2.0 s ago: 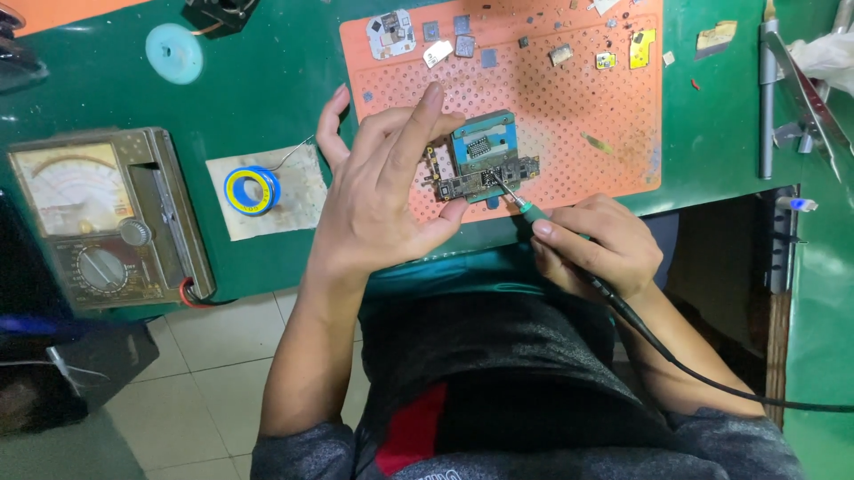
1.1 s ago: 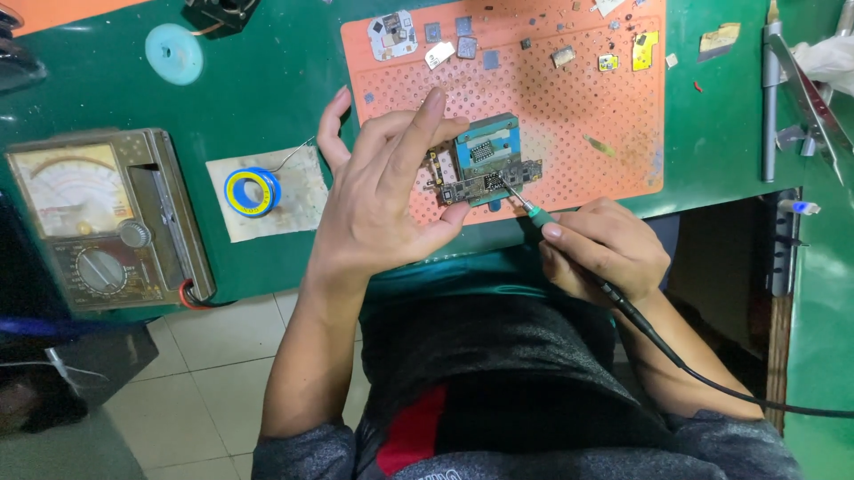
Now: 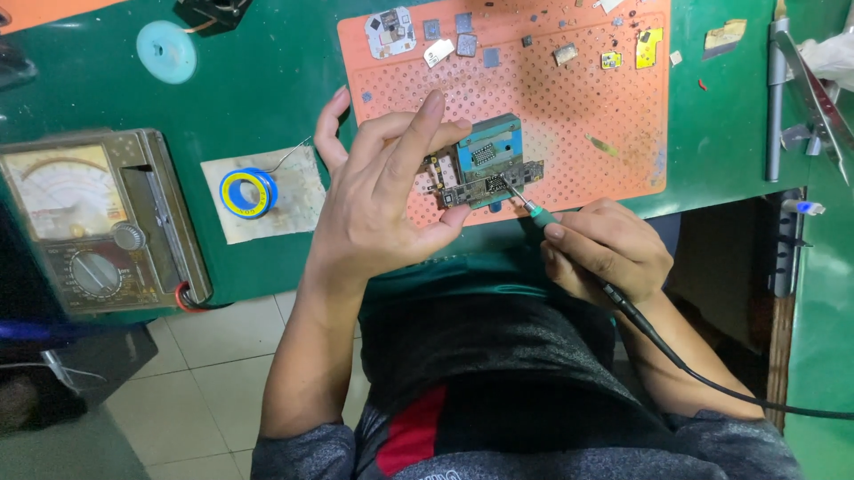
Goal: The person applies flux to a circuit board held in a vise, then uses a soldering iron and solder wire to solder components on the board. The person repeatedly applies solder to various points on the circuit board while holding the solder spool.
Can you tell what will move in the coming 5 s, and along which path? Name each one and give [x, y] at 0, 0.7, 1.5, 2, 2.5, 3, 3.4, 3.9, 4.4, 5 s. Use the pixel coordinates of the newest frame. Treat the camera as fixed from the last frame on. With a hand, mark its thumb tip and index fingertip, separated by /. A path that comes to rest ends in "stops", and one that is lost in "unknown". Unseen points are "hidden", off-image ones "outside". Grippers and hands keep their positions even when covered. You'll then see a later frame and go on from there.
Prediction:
soldering iron with green and black handle: [579, 253] [579, 255] [576, 259] [577, 257] [612, 255] [738, 240] [807, 222] [775, 210] [773, 203] [679, 239]
round teal and pink solder wick spool: [166, 51] [166, 51] [166, 51] [166, 51] [166, 51] [166, 51] [166, 51] [166, 51] [170, 52] [479, 242]
left hand: [467, 197]/[438, 105] [467, 195]/[438, 102] [468, 197]/[436, 97] [472, 198]/[434, 94] [473, 204]/[430, 86] [483, 209]/[452, 94] [552, 270]/[586, 206] [631, 407]/[598, 388] [194, 67]/[129, 31] [482, 236]/[485, 249]
right hand: [548, 245]/[548, 234] [547, 247]/[547, 237] [546, 245]/[545, 240] [550, 246]/[549, 235] [584, 248]/[589, 224] [716, 230]/[715, 199] [794, 190]/[776, 169] [758, 187]/[754, 162] [757, 183]/[750, 157] [655, 235]/[637, 210]

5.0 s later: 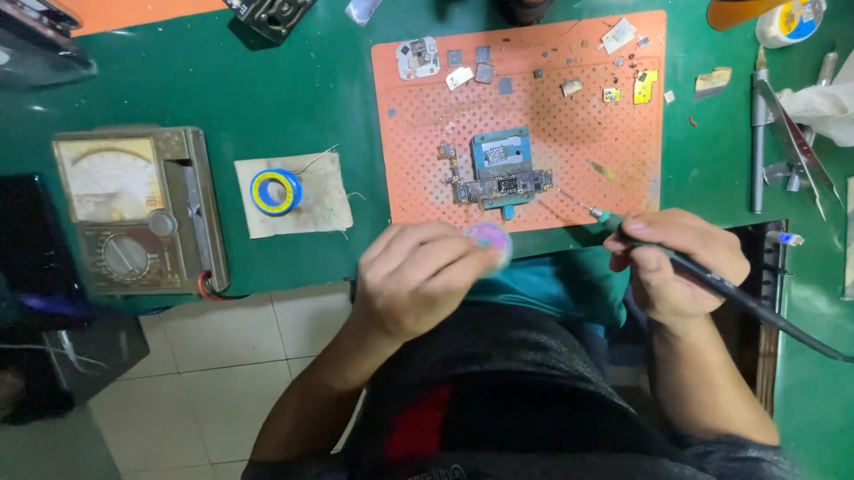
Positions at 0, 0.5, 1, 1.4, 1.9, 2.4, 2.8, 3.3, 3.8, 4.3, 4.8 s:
soldering iron with green and black handle: [667, 253] [642, 224] [596, 233] [588, 230] [590, 231] [587, 227] [585, 228] [583, 226] [587, 224] [590, 225] [594, 226]
round teal and pink solder wick spool: [487, 245] [511, 230] [507, 225] [506, 226] [505, 226] [505, 226] [504, 226] [503, 225] [503, 225] [508, 225] [512, 224]
left hand: [490, 240]/[493, 249] [517, 244]/[520, 231] [513, 235]/[513, 224] [515, 238]/[511, 224] [509, 235]/[510, 220] [510, 238]/[510, 221] [508, 239]/[508, 220] [503, 239]/[504, 219] [505, 238]/[506, 218] [511, 241]/[508, 221] [512, 240]/[510, 220]
right hand: [646, 248]/[631, 227] [609, 234]/[613, 204] [566, 239]/[564, 215] [561, 235]/[556, 212] [561, 236]/[558, 212] [560, 233]/[555, 211] [558, 235]/[553, 210] [557, 230]/[553, 208] [560, 228]/[556, 205] [562, 228]/[558, 208] [565, 229]/[561, 209]

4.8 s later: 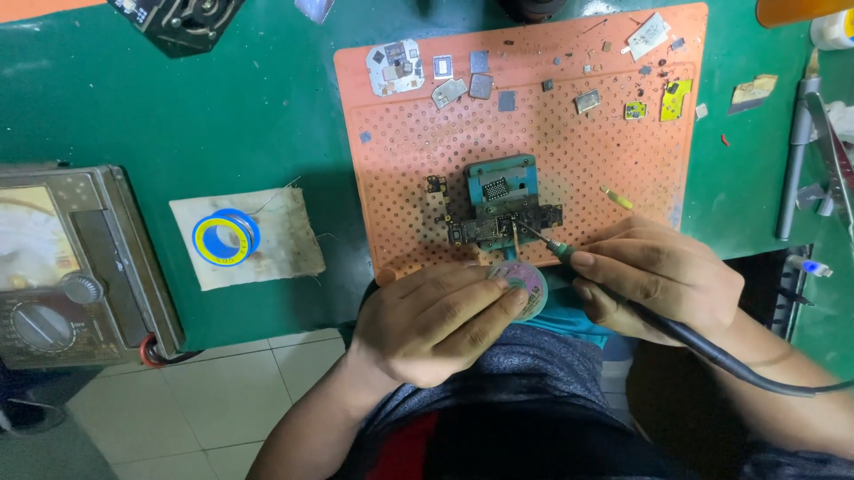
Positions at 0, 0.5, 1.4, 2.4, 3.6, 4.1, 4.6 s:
right hand: [579, 285]/[576, 264] [585, 285]/[582, 259] [581, 286]/[579, 264] [564, 294]/[561, 268] [572, 292]/[570, 269] [569, 297]/[566, 272] [580, 296]/[576, 269]

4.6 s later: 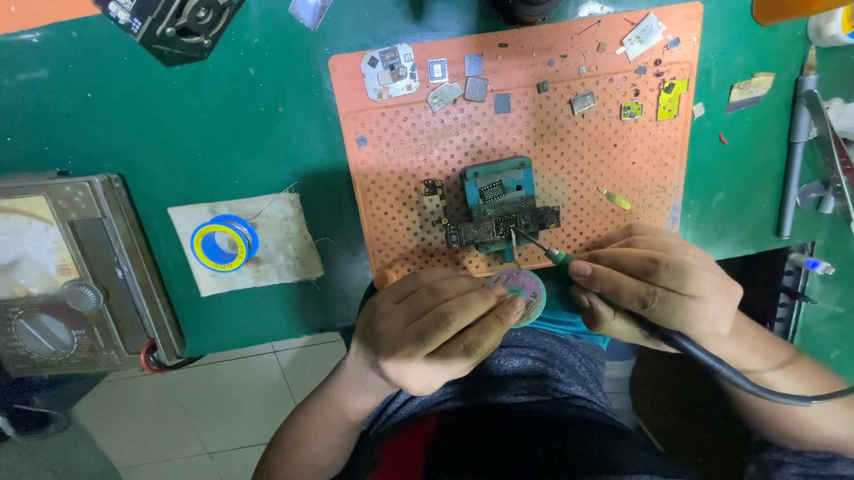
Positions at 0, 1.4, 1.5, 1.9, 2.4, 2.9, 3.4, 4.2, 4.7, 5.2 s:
soldering iron with green and black handle: [612, 296] [637, 348] [647, 360] [744, 355] [755, 333] [626, 383] [621, 257] [591, 294] stops
round teal and pink solder wick spool: [516, 297] [573, 337] [585, 350] [654, 301] [667, 272] [544, 360] [498, 311] [491, 286] stops
small teal PCB vise: [500, 193] [500, 193] [500, 193] [497, 208] [528, 252] [536, 292] [526, 232] [521, 215] stops
dark phone circuit board: [500, 227] [500, 227] [500, 227] [504, 242] [497, 262] [504, 285] [496, 224] [494, 205] stops
left hand: [517, 311]/[514, 307] [573, 386]/[597, 384] [580, 393]/[595, 388] [538, 296]/[473, 232] [442, 285]/[558, 221] [529, 394]/[553, 386] [481, 324]/[491, 326] [486, 305]/[488, 301] stops
right hand: [576, 298]/[572, 271] [599, 342]/[596, 322] [615, 348]/[624, 332] [666, 325]/[715, 333] [673, 304]/[743, 304] [570, 378]/[583, 370] [556, 257]/[589, 230] [554, 297]/[554, 263] stops

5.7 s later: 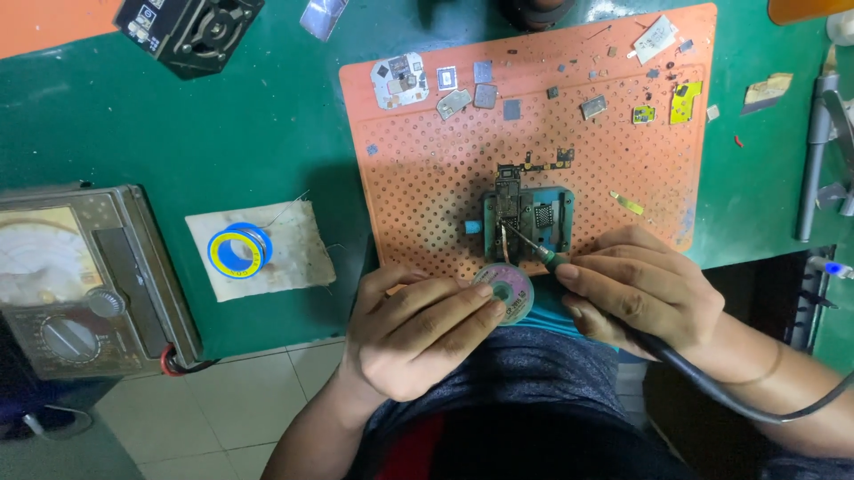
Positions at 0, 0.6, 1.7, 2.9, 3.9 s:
left hand: [496, 306]/[500, 306] [495, 308]/[499, 306] [501, 308]/[507, 304] [503, 318]/[507, 319] [507, 325]/[509, 326]

